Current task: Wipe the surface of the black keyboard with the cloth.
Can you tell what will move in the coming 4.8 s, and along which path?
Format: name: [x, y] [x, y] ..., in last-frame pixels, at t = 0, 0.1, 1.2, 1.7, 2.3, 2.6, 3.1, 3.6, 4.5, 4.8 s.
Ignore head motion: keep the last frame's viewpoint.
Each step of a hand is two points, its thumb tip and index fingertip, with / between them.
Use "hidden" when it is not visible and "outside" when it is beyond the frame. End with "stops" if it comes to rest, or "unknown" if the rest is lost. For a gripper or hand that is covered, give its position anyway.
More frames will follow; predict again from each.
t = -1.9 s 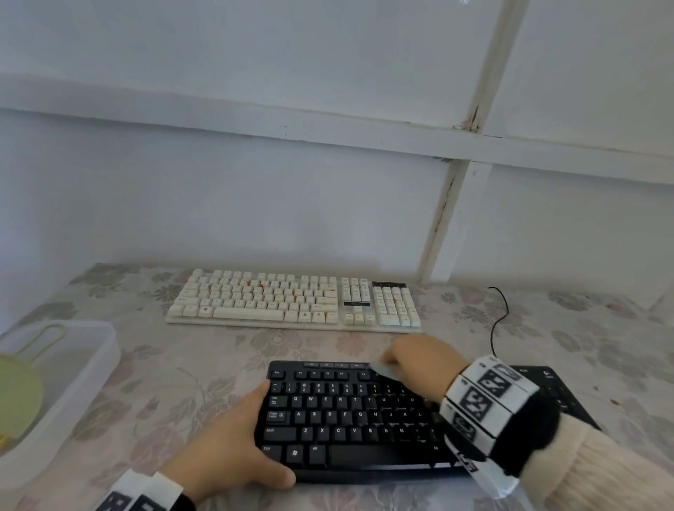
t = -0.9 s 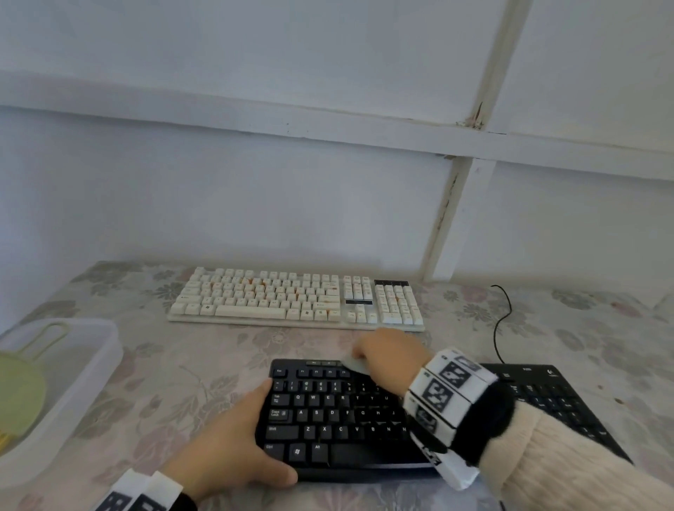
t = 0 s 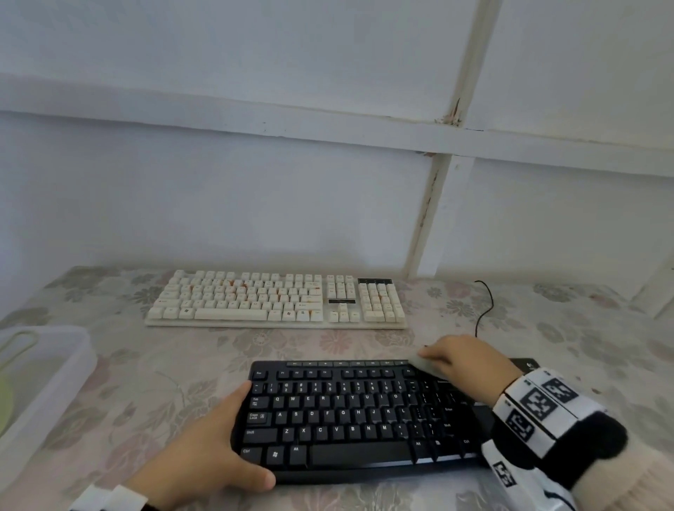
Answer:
small grey cloth: [425, 365] [462, 365] [282, 378] [388, 374] [274, 378] [347, 379] [309, 377] [270, 375] [467, 374] [512, 368]
right hand: [428, 356]/[421, 358] [453, 358]/[450, 361] [323, 386]/[303, 392] [393, 367]/[387, 375] [295, 378]/[293, 385] [374, 375]/[357, 379] [371, 351]/[369, 360] [280, 369]/[278, 380] [448, 364]/[452, 373] [501, 363]/[505, 375]

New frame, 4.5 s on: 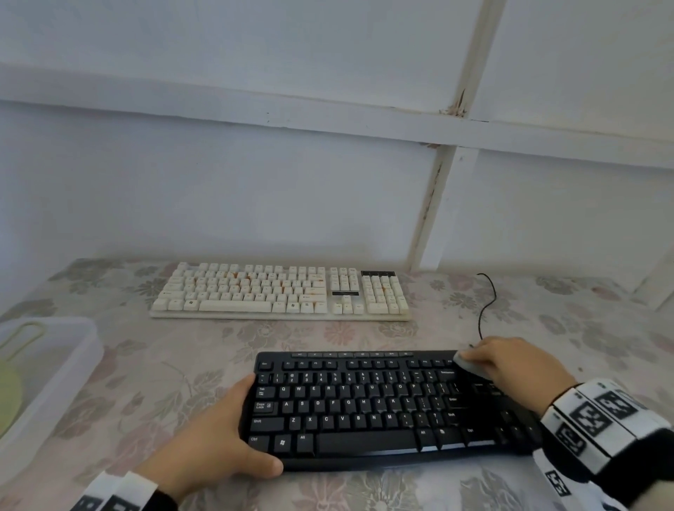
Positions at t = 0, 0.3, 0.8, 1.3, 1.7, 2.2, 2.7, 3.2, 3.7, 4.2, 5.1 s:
small grey cloth: [471, 365] [515, 359] [436, 365] [538, 360] [420, 363] [535, 362] [286, 366] [303, 380] [332, 367] [305, 382] [309, 381]
right hand: [453, 355]/[456, 364] [504, 353]/[508, 366] [435, 359]/[438, 367] [536, 352]/[543, 369] [417, 355]/[407, 352] [526, 353]/[527, 360] [282, 367]/[283, 377] [351, 387]/[327, 398] [332, 365]/[326, 371] [337, 380]/[329, 392] [350, 385]/[330, 392]

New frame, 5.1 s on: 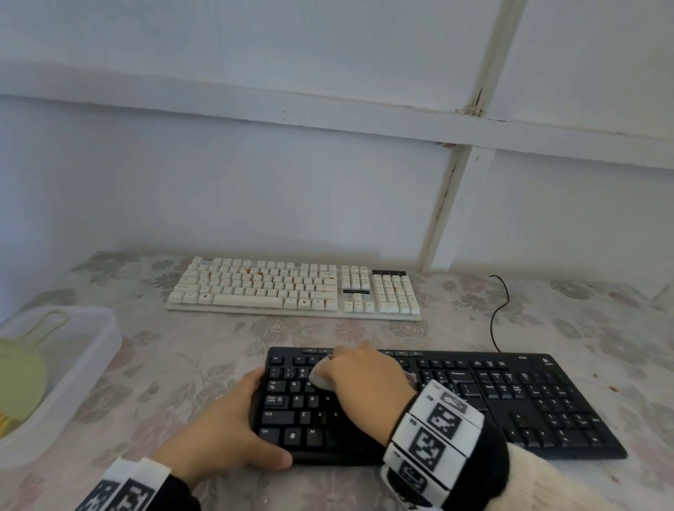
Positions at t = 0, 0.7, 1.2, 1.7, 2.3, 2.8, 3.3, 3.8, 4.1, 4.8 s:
small grey cloth: [320, 376] [427, 366] [450, 378] [419, 378] [546, 379] [509, 364] [554, 377] [496, 380] [555, 380] [270, 389]
right hand: [360, 382]/[341, 388] [423, 358]/[429, 376] [465, 384]/[461, 377] [422, 375]/[412, 374] [553, 377]/[545, 382] [496, 357]/[495, 369] [547, 370]/[543, 381] [500, 381]/[478, 374] [558, 374]/[535, 379] [285, 382]/[280, 393]

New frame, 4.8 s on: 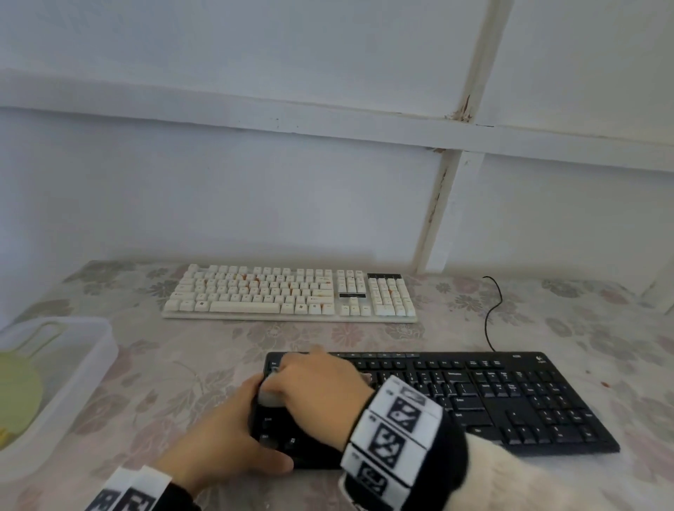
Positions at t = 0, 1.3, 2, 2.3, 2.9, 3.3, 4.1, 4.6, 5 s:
small grey cloth: [270, 394] [312, 390] [269, 390] [354, 390] [442, 378] [411, 390] [536, 390] [556, 384] [501, 391]
left hand: [291, 472]/[286, 373] [288, 478]/[281, 374] [288, 467]/[282, 373] [289, 482]/[281, 374] [295, 492]/[281, 374] [292, 479]/[282, 372] [297, 489]/[282, 372] [297, 491]/[282, 375] [292, 479]/[280, 372]
right hand: [284, 387]/[279, 398] [349, 393]/[327, 402] [293, 386]/[281, 409] [384, 390]/[357, 397] [454, 378]/[432, 387] [428, 387]/[408, 391] [550, 390]/[529, 390] [561, 386]/[558, 402] [510, 389]/[486, 387]

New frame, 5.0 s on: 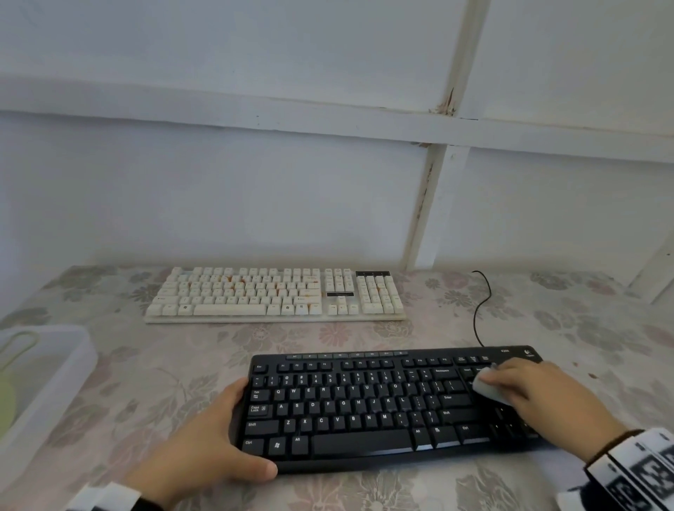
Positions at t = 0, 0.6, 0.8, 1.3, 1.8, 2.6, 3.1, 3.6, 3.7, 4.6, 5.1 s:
small grey cloth: [489, 387] [552, 381] [563, 380] [532, 382] [468, 366] [321, 403] [264, 398] [340, 404] [364, 403] [357, 405] [429, 405]
right hand: [498, 384]/[474, 382] [532, 377]/[531, 379] [538, 375]/[546, 379] [531, 380]/[511, 379] [447, 365]/[444, 363] [355, 402]/[319, 406] [287, 399]/[266, 402] [370, 401]/[336, 405] [387, 400]/[363, 406] [384, 403]/[351, 406] [433, 396]/[420, 401]

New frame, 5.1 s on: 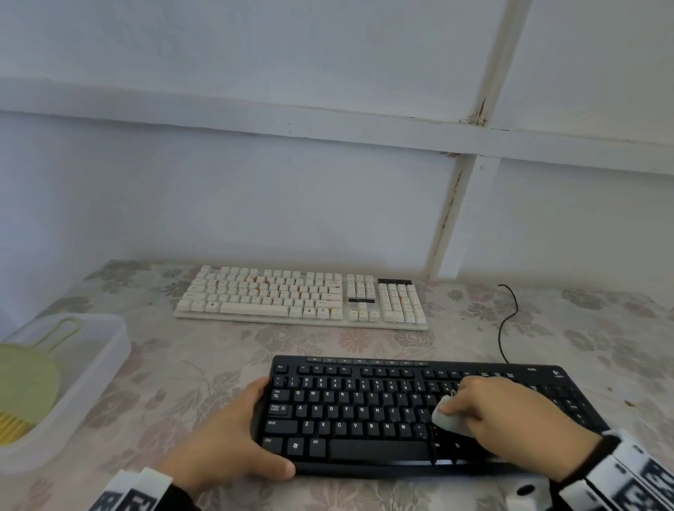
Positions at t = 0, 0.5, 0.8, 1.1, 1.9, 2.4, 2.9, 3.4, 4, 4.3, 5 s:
small grey cloth: [450, 418] [502, 407] [391, 414] [470, 416] [566, 420] [592, 417] [592, 421] [599, 413] [600, 416] [529, 403] [311, 421]
right hand: [454, 410]/[440, 414] [483, 400]/[503, 412] [405, 409]/[379, 402] [470, 419]/[459, 410] [570, 418]/[548, 410] [575, 410]/[583, 423] [584, 418]/[575, 421] [601, 408]/[580, 410] [579, 410]/[592, 421] [525, 414]/[504, 405] [331, 420]/[318, 429]

